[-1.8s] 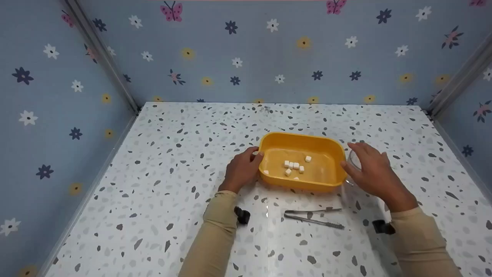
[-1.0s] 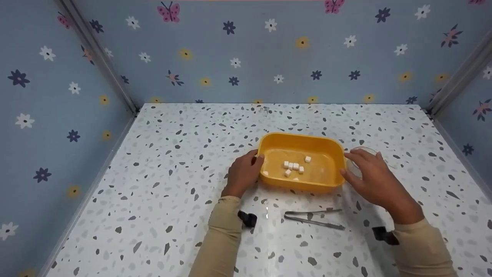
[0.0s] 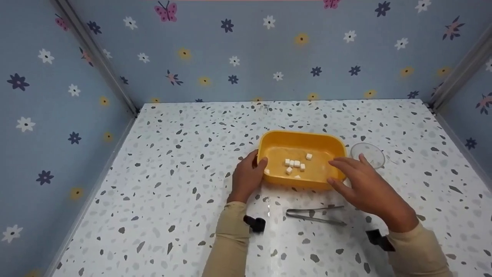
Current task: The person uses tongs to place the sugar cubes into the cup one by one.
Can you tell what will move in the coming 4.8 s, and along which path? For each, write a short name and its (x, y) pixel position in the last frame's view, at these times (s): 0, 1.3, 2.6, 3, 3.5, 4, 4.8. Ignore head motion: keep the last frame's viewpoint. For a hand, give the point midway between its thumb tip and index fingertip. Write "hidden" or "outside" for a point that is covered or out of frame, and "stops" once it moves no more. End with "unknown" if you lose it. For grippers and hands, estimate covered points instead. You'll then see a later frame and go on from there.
right hand: (322, 169) (305, 186) (302, 210) stops

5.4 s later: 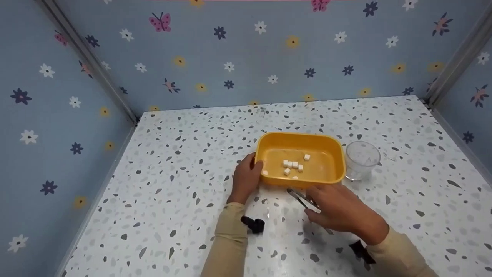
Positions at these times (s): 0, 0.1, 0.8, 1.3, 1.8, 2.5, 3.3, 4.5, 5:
metal tongs: (309, 205) (310, 204) (309, 196) (315, 192) (319, 183) (328, 172) (326, 169) (318, 172) (317, 172)
right hand: (303, 202) (304, 201) (305, 195) (309, 189) (314, 181) (320, 169) (321, 167) (311, 171) (309, 170)

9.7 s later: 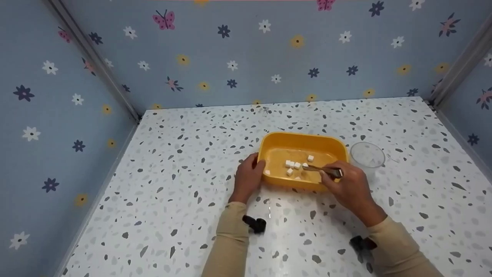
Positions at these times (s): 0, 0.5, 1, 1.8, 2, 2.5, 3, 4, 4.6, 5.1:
metal tongs: (323, 170) (324, 169) (326, 167) (332, 164) (335, 164) (340, 160) (343, 159) (351, 155) (356, 153) (362, 151)
white sugar cube: (305, 165) (305, 165) (306, 163) (312, 161) (314, 160) (318, 157) (320, 155) (328, 149) (333, 146) (338, 143)
right hand: (318, 168) (318, 167) (321, 165) (326, 162) (329, 161) (335, 158) (337, 156) (344, 151) (350, 149) (356, 147)

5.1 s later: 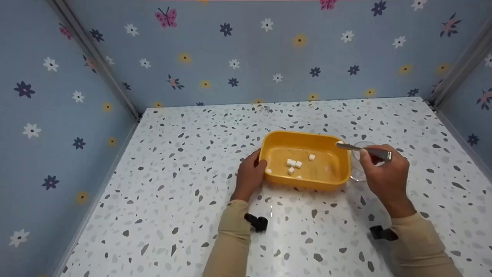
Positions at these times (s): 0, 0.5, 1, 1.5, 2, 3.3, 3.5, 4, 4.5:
metal tongs: (364, 150) (372, 147) (379, 149) (386, 150) (389, 151) (381, 158) stops
white sugar cube: (340, 142) (348, 140) (354, 141) (361, 142) (364, 144) hidden hidden hidden hidden
right hand: (358, 146) (367, 143) (374, 145) (382, 147) (384, 148) (377, 156) (374, 158) (374, 157) (378, 153)

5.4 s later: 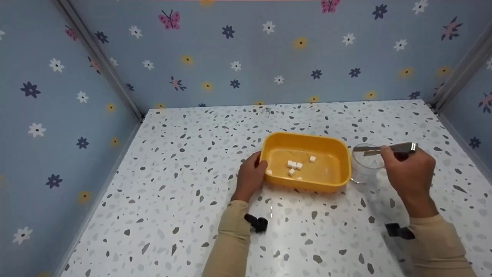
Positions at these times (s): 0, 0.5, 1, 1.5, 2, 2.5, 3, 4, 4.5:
metal tongs: (385, 149) (373, 145) (366, 142) (347, 146) (343, 148) (334, 152) (326, 157) (325, 161) (324, 162)
right hand: (384, 147) (370, 143) (363, 139) (344, 142) (338, 145) (331, 151) (321, 155) (319, 158) (320, 160)

